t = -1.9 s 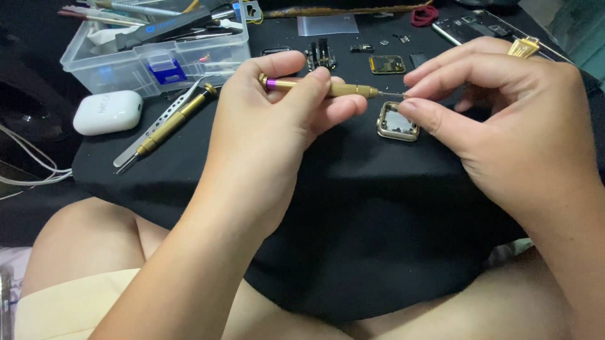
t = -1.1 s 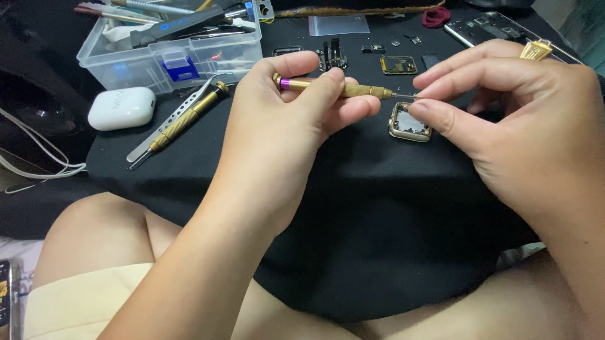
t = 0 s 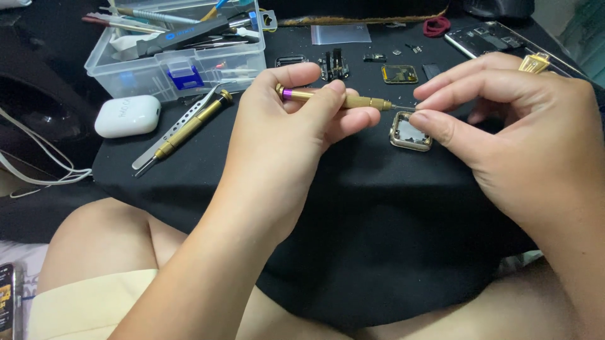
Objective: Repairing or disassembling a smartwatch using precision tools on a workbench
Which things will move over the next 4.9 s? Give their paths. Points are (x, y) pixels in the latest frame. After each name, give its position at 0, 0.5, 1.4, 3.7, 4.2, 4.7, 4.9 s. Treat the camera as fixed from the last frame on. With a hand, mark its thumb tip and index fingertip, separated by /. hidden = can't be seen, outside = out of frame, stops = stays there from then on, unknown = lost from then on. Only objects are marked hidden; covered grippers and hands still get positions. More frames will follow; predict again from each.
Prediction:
left hand: (331, 83)/(313, 70) (331, 85)/(313, 70) (332, 86)/(315, 70) (268, 53)/(281, 49) (265, 87)/(274, 80) (229, 96)/(235, 88) (230, 101)/(234, 93)

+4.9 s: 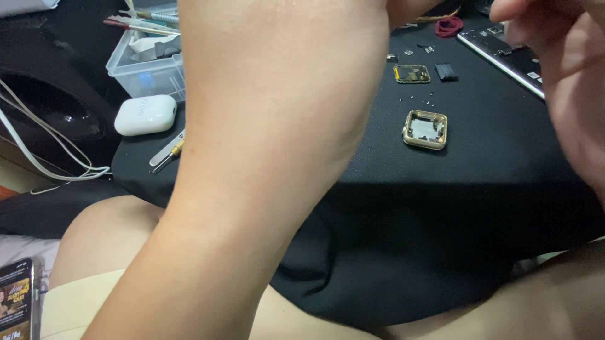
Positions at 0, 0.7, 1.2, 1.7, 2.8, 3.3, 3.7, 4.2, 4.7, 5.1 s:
gold precision screwdriver with purple band: hidden hidden (322, 62) (383, 92) (405, 99) (407, 100) hidden hidden hidden hidden
left hand: (244, 101)/(248, 94) (290, 17)/(273, 5) (315, 35)/(283, 21) (406, 94)/(386, 58) (425, 102)/(412, 69) (428, 105)/(413, 71) (436, 113)/(437, 78) (443, 111)/(453, 97) (425, 136)/(450, 105) (436, 130)/(455, 107)
right hand: (563, 23)/(553, 47) outside/(479, 35) (429, 170)/(451, 82) (425, 150)/(461, 98) (420, 146)/(463, 97) (418, 147)/(463, 100) (423, 144)/(463, 97) (426, 150)/(462, 96) (428, 158)/(459, 100) (430, 156)/(460, 100)

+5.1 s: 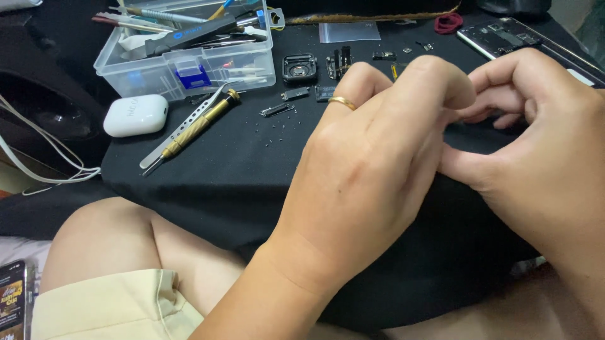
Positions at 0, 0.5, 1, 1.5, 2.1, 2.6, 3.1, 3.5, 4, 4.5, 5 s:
gold precision screwdriver with purple band: hidden hidden hidden hidden (324, 80) (308, 82) (313, 87) (318, 88) (317, 89) (308, 90) (329, 89)
gold smartwatch case: hidden hidden hidden hidden (426, 137) (422, 131) (413, 133) stops
left hand: (442, 126)/(465, 101) (455, 119)/(473, 93) (436, 131)/(483, 86) (425, 146)/(471, 93) (335, 72)/(333, 31) (323, 71)/(316, 40) (302, 70)/(294, 44) (312, 70)/(307, 44) (309, 68)/(301, 45) (322, 81)/(313, 55) (326, 76)/(319, 55)
right hand: (433, 152)/(467, 92) (433, 151)/(467, 95) (432, 150)/(469, 98) (437, 155)/(467, 95) (448, 161)/(455, 93) (430, 154)/(446, 94) (501, 101)/(438, 93) (464, 112)/(458, 97) (509, 126)/(506, 126) (419, 160)/(437, 109) (425, 153)/(424, 109)

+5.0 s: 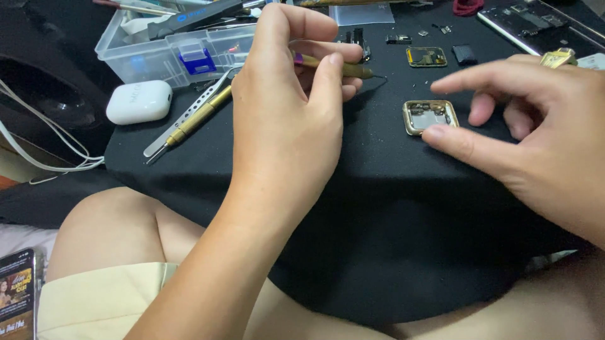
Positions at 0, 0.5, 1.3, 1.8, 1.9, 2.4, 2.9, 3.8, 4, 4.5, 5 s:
gold precision screwdriver with purple band: (340, 68) (353, 73) (353, 75) (352, 73) (352, 75) (345, 70) (346, 62) (364, 59) (366, 61) (350, 59) (354, 59)
gold smartwatch case: (430, 118) (430, 118) (430, 118) (430, 118) (430, 118) (430, 118) (438, 125) (448, 127) (448, 127) (445, 132) (440, 130)
left hand: (337, 53)/(330, 29) (325, 51)/(317, 37) (334, 52)/(324, 37) (333, 53)/(325, 39) (332, 53)/(325, 39) (321, 48)/(308, 34) (336, 30)/(301, 4) (371, 26)/(326, 4) (375, 25)/(330, 3) (347, 21)/(304, 0) (354, 21)/(315, 1)
right hand: (441, 138)/(442, 92) (432, 110)/(436, 82) (436, 105)/(442, 97) (435, 106)/(442, 99) (434, 106)/(442, 99) (446, 131)/(457, 86) (445, 153)/(453, 115) (450, 154)/(460, 105) (447, 155)/(460, 111) (446, 156)/(442, 136) (442, 154)/(445, 129)

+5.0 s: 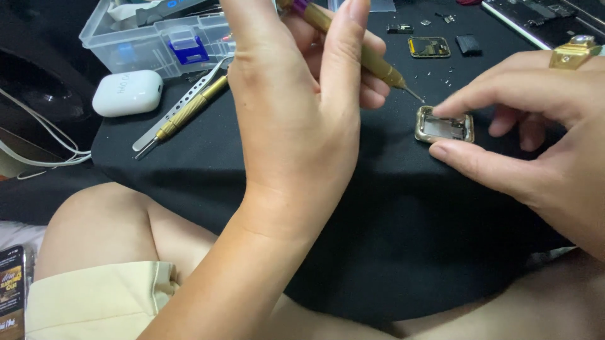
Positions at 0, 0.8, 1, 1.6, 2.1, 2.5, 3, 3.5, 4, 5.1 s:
gold precision screwdriver with purple band: (357, 50) (373, 49) (371, 49) (370, 50) (330, 29) (365, 42) (337, 196) (377, 237) (316, 203) (356, 210)
gold smartwatch case: (444, 127) (447, 129) (446, 133) (449, 131) (468, 121) (467, 122) (467, 124) (470, 121) (472, 120) (476, 122)
left hand: (358, 7)/outside (384, 10)/outside (388, 5)/outside (378, 1)/outside outside (353, 1)/outside (291, 146)/(268, 110) (336, 187)/(280, 141) (277, 160)/(244, 126) (320, 160)/(280, 121)
right hand: (443, 151)/(446, 124) (441, 159)/(445, 132) (446, 162)/(448, 138) (447, 161)/(472, 116) (476, 156)/(514, 59) (473, 149)/(532, 37) (485, 148)/(528, 69) (492, 144)/(533, 81) stops

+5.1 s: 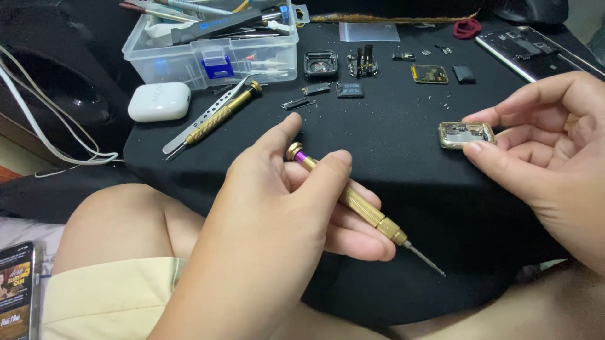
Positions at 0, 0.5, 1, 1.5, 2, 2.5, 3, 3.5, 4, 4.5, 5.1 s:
gold precision screwdriver with purple band: (364, 208) (377, 195) (380, 58) (404, 61) (407, 65) (412, 64) (414, 62) (357, 57) (344, 58) (343, 58) (390, 61)
gold smartwatch case: (466, 135) (465, 135) (454, 139) (453, 138) (452, 143) (449, 143) (448, 144) (447, 148) (442, 145) stops
left hand: (337, 160)/(295, 129) (350, 146)/(310, 115) (388, 56)/(349, 6) (430, 48)/(397, 23) (424, 46)/(396, 23) (434, 55)/(408, 10) (438, 58)/(413, 8) (363, 31)/outside (348, 33)/(310, 2) (348, 33)/(312, 7) (400, 34)/(364, 14)
right hand: (482, 153)/(514, 104) (482, 152)/(513, 104) (467, 160)/(506, 101) (460, 160)/(494, 103) (458, 165)/(448, 142) (457, 169)/(448, 143) (454, 169)/(453, 133) (446, 148)/(441, 128) (440, 135)/(444, 140) (447, 138)/(450, 139) (439, 180)/(453, 117)

